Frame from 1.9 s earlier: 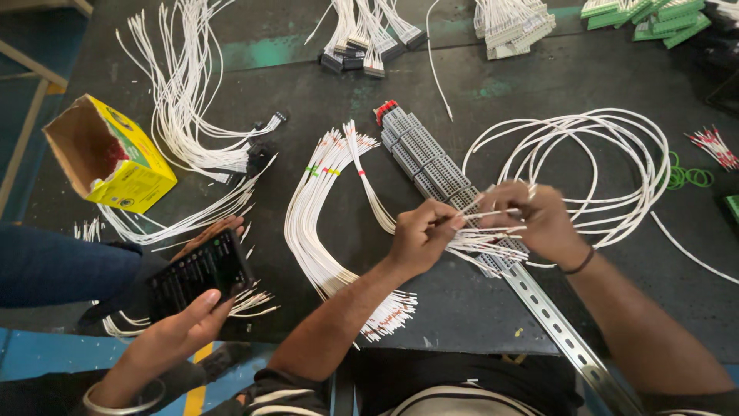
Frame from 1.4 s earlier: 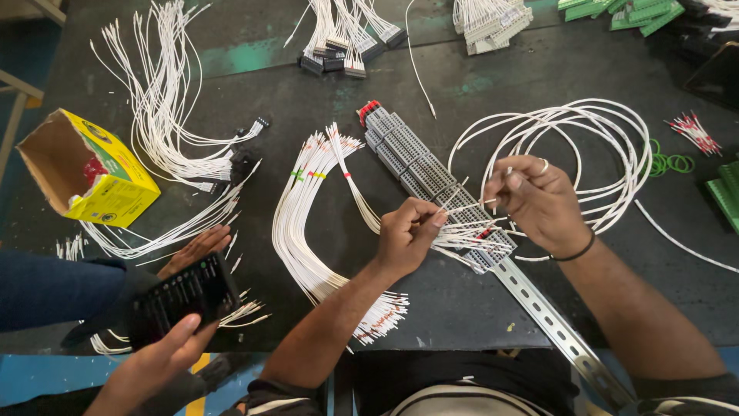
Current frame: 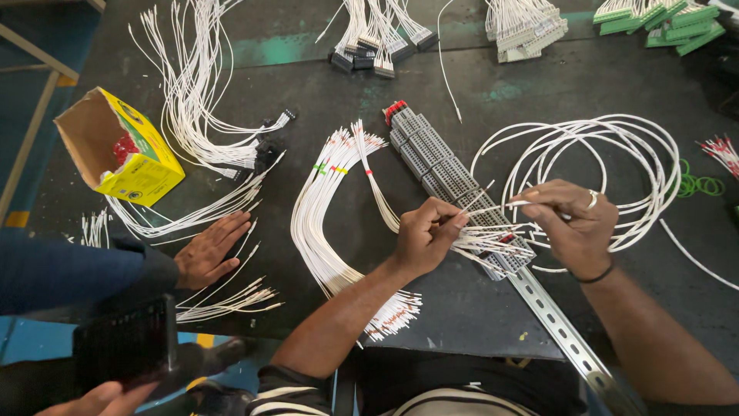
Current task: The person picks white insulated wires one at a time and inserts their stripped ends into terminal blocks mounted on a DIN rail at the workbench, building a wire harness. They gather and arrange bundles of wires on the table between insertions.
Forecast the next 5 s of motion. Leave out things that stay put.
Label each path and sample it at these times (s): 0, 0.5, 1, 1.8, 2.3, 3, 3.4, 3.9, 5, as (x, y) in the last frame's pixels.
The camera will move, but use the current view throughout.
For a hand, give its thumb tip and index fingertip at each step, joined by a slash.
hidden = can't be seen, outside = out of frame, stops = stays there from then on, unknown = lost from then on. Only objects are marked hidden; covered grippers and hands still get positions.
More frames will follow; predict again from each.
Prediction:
short white marker sleeve: (522, 203) (518, 223) (533, 209) (531, 184) (529, 190) (526, 197) (505, 215) (518, 183) (521, 198)
left hand: (463, 218)/(456, 215) (469, 226)/(463, 223) (468, 225)/(465, 220) (465, 223)/(465, 217) (465, 223)/(465, 215) (469, 227)/(470, 220) (470, 230)/(471, 223) (469, 229)/(472, 213) (458, 226)/(459, 224)
right hand: (526, 205)/(531, 200) (497, 230)/(495, 220) (548, 197)/(513, 197) (529, 185)/(520, 176) (531, 191)/(524, 191) (533, 200)/(526, 193) (498, 226)/(492, 213) (535, 187)/(529, 177) (524, 200)/(517, 195)

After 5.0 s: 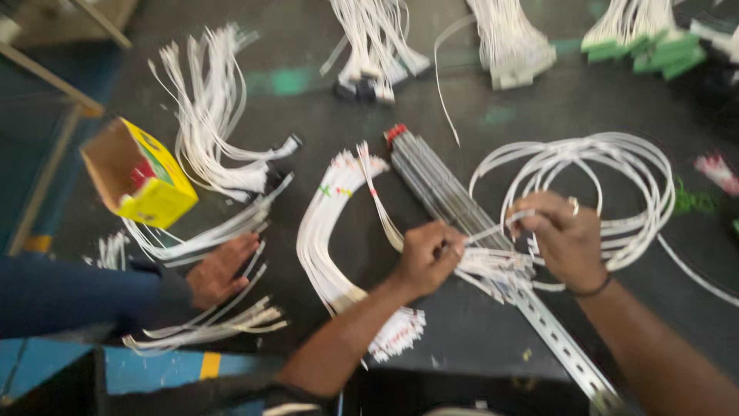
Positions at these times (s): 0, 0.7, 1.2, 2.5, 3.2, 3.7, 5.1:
white wire bundle with red band: (413, 250) (415, 248) (424, 236) (464, 207) (456, 199) (479, 199) (486, 186)
left hand: (460, 244)/(461, 242) (447, 239)/(456, 236) (462, 218)/(456, 217) (456, 216)/(458, 200) (477, 228)/(443, 174) (429, 149)/(401, 102) (582, 27)/(506, 60)
right hand: (523, 217)/(515, 213) (482, 273)/(466, 229) (459, 217)/(451, 202) (451, 200)/(427, 199) (445, 179)/(422, 175) (451, 185)/(429, 200) (445, 218)/(432, 226)

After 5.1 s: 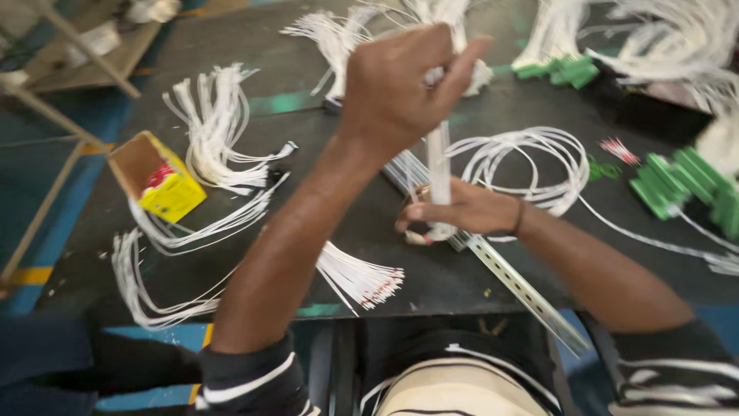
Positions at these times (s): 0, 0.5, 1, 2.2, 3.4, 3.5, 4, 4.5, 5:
white wire bundle with red band: (439, 173) (395, 189) (478, 202) (458, 154) (432, 249) (433, 254) (384, 231) (405, 243) (405, 249)
green rubber band: hidden hidden hidden hidden hidden hidden (610, 167) (441, 227) (474, 220)
left hand: (479, 51)/(436, 75) (407, 93)/(376, 82) (479, 166)/(484, 148) (467, 152)/(475, 157) (452, 260)/(453, 254) (452, 269)/(452, 258) (401, 219)/(409, 227) (442, 234)/(439, 227) (438, 236)/(429, 239)
right hand: (413, 209)/(404, 220) (381, 228)/(371, 234) (475, 181)/(466, 178) (429, 186)/(424, 187) (597, 175)/(591, 168) (599, 178)/(590, 171) (614, 163)/(614, 159) (457, 237)/(455, 239) (496, 241)/(493, 236)

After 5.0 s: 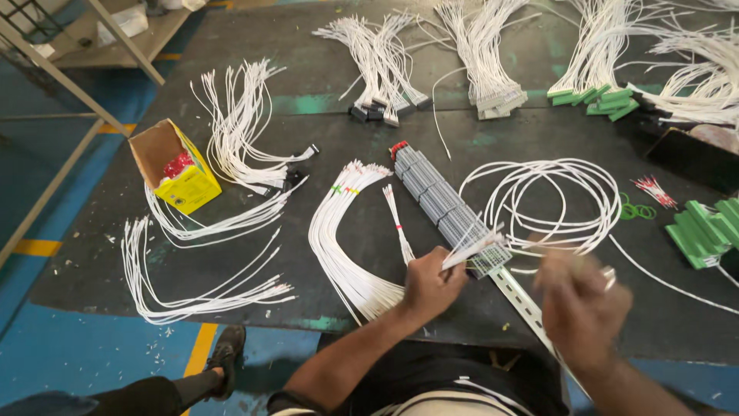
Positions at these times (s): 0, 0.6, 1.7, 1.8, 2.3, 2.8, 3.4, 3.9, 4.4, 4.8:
white wire bundle with red band: (425, 268) (423, 267) (426, 279) (423, 277) (449, 284) (428, 271) (437, 287) (438, 289) (449, 312) (447, 313)
green rubber band: (508, 250) (477, 288) (462, 302) (463, 292) (480, 304) (490, 280) (481, 299) (473, 282) (465, 303) (460, 317)
left hand: (461, 259)/(451, 261) (462, 262)/(457, 262) (462, 258)/(453, 267) (455, 256)/(453, 263) (485, 275)/(486, 272) (463, 258)/(459, 256) (486, 290)/(482, 275) (472, 283)/(468, 278) (470, 316)/(459, 309) (457, 322)/(448, 312)
right hand: (530, 276)/(528, 270) (500, 299)/(477, 300) (485, 353)/(471, 344) (481, 345)/(472, 317) (484, 348)/(469, 335) (491, 307)/(496, 289) (485, 320)/(478, 314) (522, 292)/(513, 274) (538, 319)/(534, 298) (539, 331)/(534, 309)

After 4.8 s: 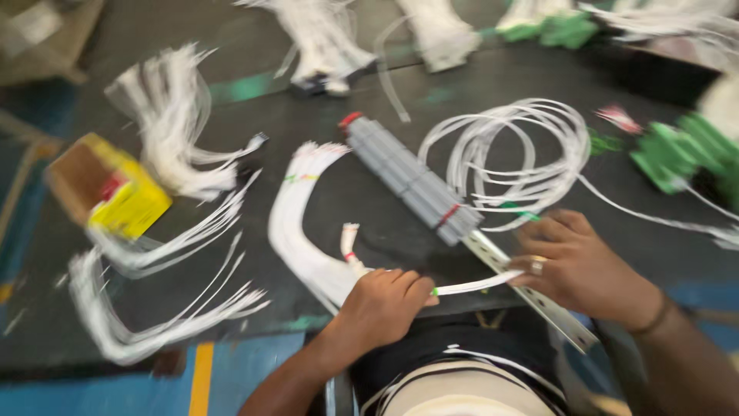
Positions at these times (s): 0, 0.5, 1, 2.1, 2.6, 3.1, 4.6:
white wire bundle with red band: (421, 291) (497, 314) outside hidden hidden hidden hidden
white wire bundle with green band: (284, 238) (284, 238) (284, 238) (284, 238) (285, 240) (300, 210) (366, 230)
DIN rail with grey terminal blocks: (448, 215) (448, 215) (448, 215) (448, 215) (444, 217) (427, 232) (443, 236)
green rubber band: (435, 292) (556, 295) outside hidden hidden hidden hidden
left hand: (432, 299)/(421, 291) (468, 342)/(457, 324) (357, 264)/(350, 251) (284, 205)/(271, 210) (293, 187)/(281, 185) (347, 182)/(338, 175) (439, 223)/(440, 218)
right hand: (517, 290)/(509, 270) (560, 319)/(547, 284) outside unknown

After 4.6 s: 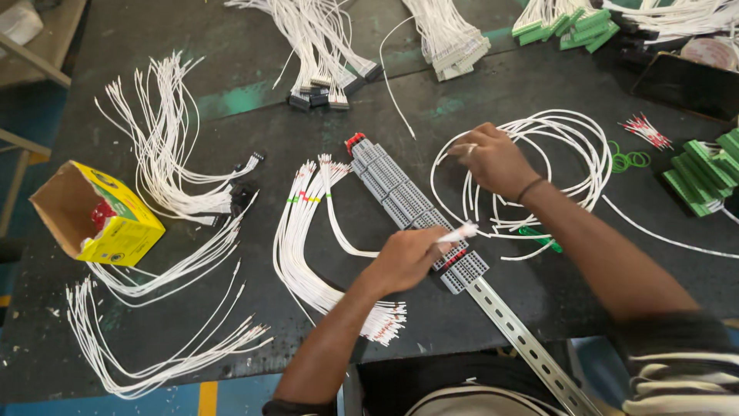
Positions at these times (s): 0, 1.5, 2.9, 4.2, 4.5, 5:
long white marker tube: hidden hidden (481, 131) (441, 194) (483, 159) (505, 148)
left hand: (446, 242)/(446, 235) (451, 249)/(453, 238) (391, 215)/(390, 217) (417, 228)/(402, 209) (421, 225)/(417, 216) (428, 229)/(425, 217)

